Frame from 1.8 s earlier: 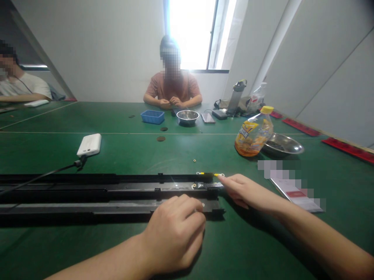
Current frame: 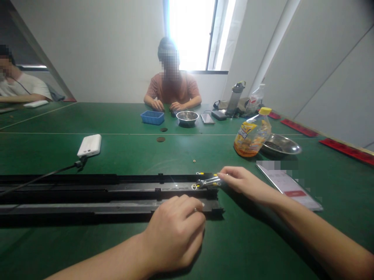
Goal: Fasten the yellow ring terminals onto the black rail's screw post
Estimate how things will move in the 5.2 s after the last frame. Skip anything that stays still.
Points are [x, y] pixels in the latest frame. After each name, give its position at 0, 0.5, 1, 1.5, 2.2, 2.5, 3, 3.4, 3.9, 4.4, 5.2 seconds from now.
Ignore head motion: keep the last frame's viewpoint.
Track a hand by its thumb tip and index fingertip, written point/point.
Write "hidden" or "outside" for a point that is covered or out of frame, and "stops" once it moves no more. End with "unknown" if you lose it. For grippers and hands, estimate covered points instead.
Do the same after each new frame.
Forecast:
small silver wrench: [212, 180] [209, 179] [210, 185] [213, 186] [214, 181] [214, 181] [212, 181] [213, 181] [220, 180] [217, 183] [214, 185]
right hand: [214, 174]/[221, 184] [211, 171]/[217, 180] [213, 181]/[216, 193] [217, 183]/[221, 194] [215, 178]/[224, 189] [214, 175]/[226, 186] [210, 178]/[222, 187] [212, 175]/[226, 187] [220, 175]/[229, 188] [217, 176]/[227, 191] [214, 178]/[225, 193]

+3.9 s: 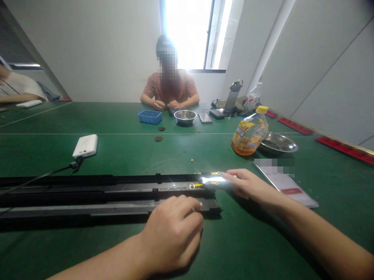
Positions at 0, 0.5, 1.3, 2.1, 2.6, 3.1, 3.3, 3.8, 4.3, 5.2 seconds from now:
small silver wrench: [217, 179] [215, 182] [212, 185] [212, 184] [214, 179] [213, 182] [214, 182] [212, 184] [212, 185] [215, 182]
right hand: [217, 174]/[227, 187] [214, 176]/[224, 190] [212, 178]/[222, 193] [211, 174]/[219, 189] [215, 172]/[224, 186] [212, 175]/[222, 189] [212, 175]/[222, 189] [209, 177]/[222, 192] [211, 179]/[222, 193] [213, 176]/[228, 188]

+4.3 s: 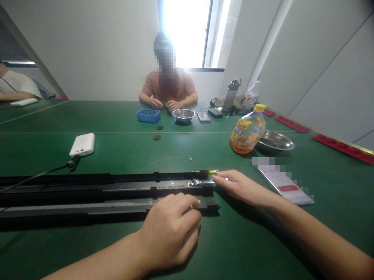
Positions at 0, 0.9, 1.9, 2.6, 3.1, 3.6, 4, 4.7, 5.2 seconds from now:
right hand: [209, 177]/[220, 190] [210, 173]/[226, 185] [210, 164]/[219, 182] [209, 179]/[222, 194] [218, 173]/[230, 185] [210, 170]/[220, 183] [207, 172]/[221, 183] [209, 179]/[226, 194] [213, 177]/[222, 188]

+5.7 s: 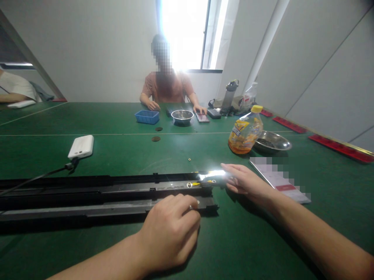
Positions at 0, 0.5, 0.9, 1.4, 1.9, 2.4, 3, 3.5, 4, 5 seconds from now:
small silver wrench: [214, 174] [208, 177] [208, 180] [209, 184] [216, 176] [210, 173] [207, 178] [208, 182] [208, 184] [211, 177]
right hand: [219, 164]/[223, 178] [208, 167]/[217, 181] [208, 172]/[217, 186] [208, 179]/[221, 196] [221, 170]/[232, 184] [213, 162]/[224, 180] [208, 165]/[217, 183] [212, 174]/[227, 193] [208, 181]/[216, 195] [214, 169]/[222, 184]

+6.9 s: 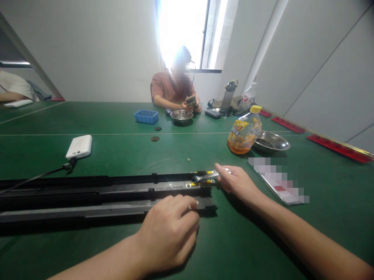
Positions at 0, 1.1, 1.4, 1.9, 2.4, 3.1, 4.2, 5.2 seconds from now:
small silver wrench: [210, 175] [206, 180] [206, 181] [207, 184] [211, 177] [209, 180] [211, 181] [207, 183]
right hand: [213, 163]/[221, 181] [208, 168]/[214, 188] [207, 168]/[215, 187] [207, 179]/[217, 196] [215, 166]/[221, 183] [211, 170]/[218, 187] [211, 173]/[225, 187] [207, 180]/[222, 196]

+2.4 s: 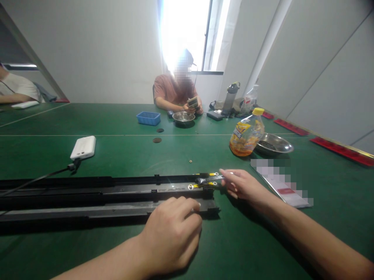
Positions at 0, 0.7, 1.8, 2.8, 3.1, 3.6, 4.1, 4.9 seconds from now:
small silver wrench: [213, 179] [211, 182] [213, 183] [210, 185] [209, 186] [212, 182] [209, 177] [209, 178]
right hand: [217, 168]/[224, 185] [214, 172]/[220, 189] [213, 175]/[228, 190] [210, 182]/[225, 198] [212, 183]/[223, 200] [214, 176]/[226, 192] [210, 162]/[218, 180] [209, 165]/[220, 182]

